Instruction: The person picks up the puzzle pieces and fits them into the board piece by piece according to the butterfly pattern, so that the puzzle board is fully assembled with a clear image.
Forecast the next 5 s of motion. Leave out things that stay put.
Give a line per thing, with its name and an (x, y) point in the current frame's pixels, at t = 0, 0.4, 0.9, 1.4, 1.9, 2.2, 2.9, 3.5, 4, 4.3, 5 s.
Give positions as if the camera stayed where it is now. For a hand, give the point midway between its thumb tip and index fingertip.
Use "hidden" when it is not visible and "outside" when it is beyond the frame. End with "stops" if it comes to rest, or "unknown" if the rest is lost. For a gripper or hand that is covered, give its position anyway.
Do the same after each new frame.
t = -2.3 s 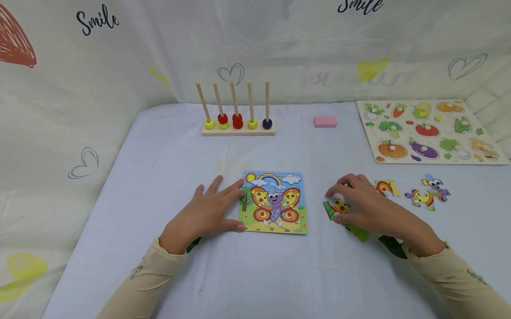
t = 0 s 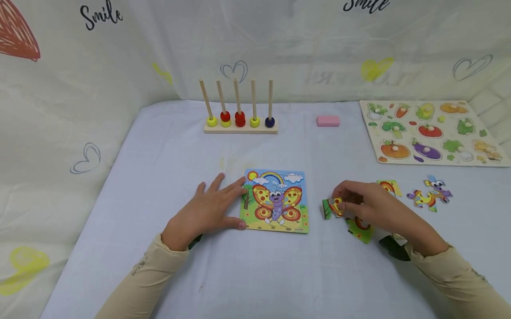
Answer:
puzzle piece with tree and wing: (333, 208) (319, 202) (296, 197) (282, 195) (265, 194) (258, 195) (253, 196) stops
right hand: (342, 205) (329, 200) (308, 195) (294, 191) (280, 190) (276, 190) (268, 193) (267, 192) (264, 193) (262, 193) (267, 190)

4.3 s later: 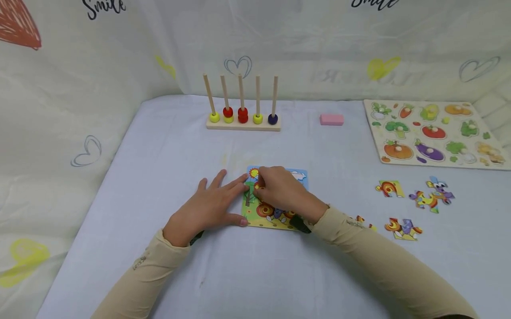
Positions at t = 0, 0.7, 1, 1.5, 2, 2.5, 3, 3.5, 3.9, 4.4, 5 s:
right hand: (264, 190) (269, 188) (283, 185) (311, 188) (348, 188) (399, 182) (428, 183) (451, 185) (462, 187) (457, 190) (460, 192)

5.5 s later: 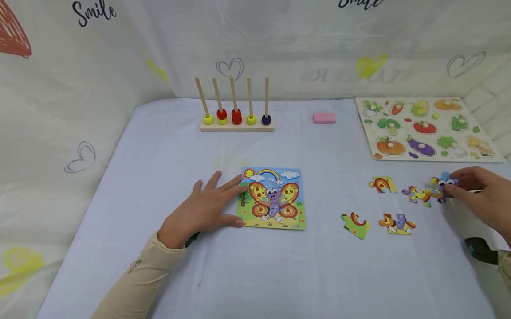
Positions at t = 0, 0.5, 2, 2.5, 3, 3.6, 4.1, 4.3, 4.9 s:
puzzle piece with butterfly face: (444, 185) (435, 185) (359, 194) (339, 198) (315, 200) (293, 201) (278, 199) (274, 197) (273, 195)
right hand: (460, 181) (449, 179) (371, 190) (349, 192) (326, 195) (304, 195) (291, 194) (288, 192) (283, 190)

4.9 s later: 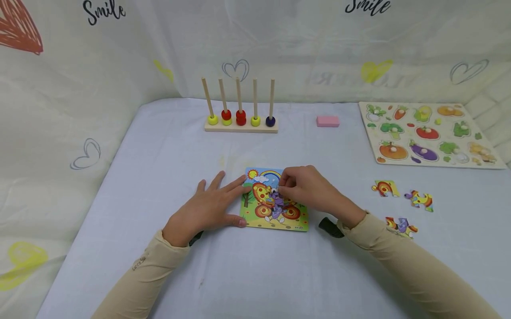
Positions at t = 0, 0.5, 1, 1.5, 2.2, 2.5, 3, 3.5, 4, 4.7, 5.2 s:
right hand: (287, 191) (285, 191) (283, 191) (288, 188) (317, 185) (337, 185) (371, 188) (409, 181) (410, 183) (399, 187) (403, 188)

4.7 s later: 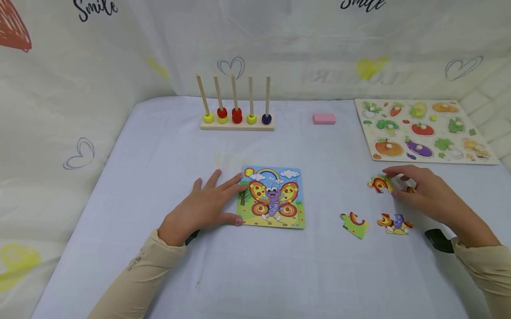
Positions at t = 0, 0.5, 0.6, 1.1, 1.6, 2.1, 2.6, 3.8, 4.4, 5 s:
corner puzzle piece with orange wing spot: (382, 184) (388, 183) (388, 183) (388, 184) (382, 185) (375, 184) (375, 186) (372, 190) stops
right hand: (395, 183) (398, 184) (399, 184) (398, 182) (392, 181) (387, 182) (387, 186) (433, 192) (430, 195) (425, 194)

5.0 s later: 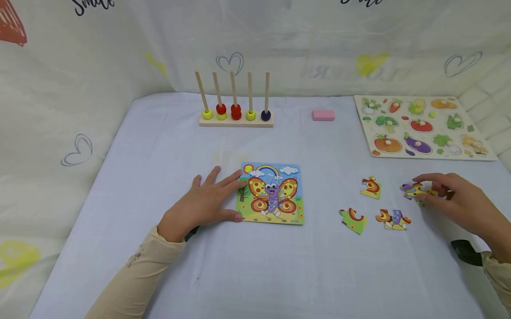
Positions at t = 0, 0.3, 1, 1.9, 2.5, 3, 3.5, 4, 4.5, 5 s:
puzzle piece with yellow dotted wing: (417, 191) (414, 190) (375, 186) (337, 189) (314, 190) (298, 191) (291, 189) stops
right hand: (423, 190) (425, 186) (388, 182) (344, 183) (320, 184) (304, 185) (295, 185) (289, 185) stops

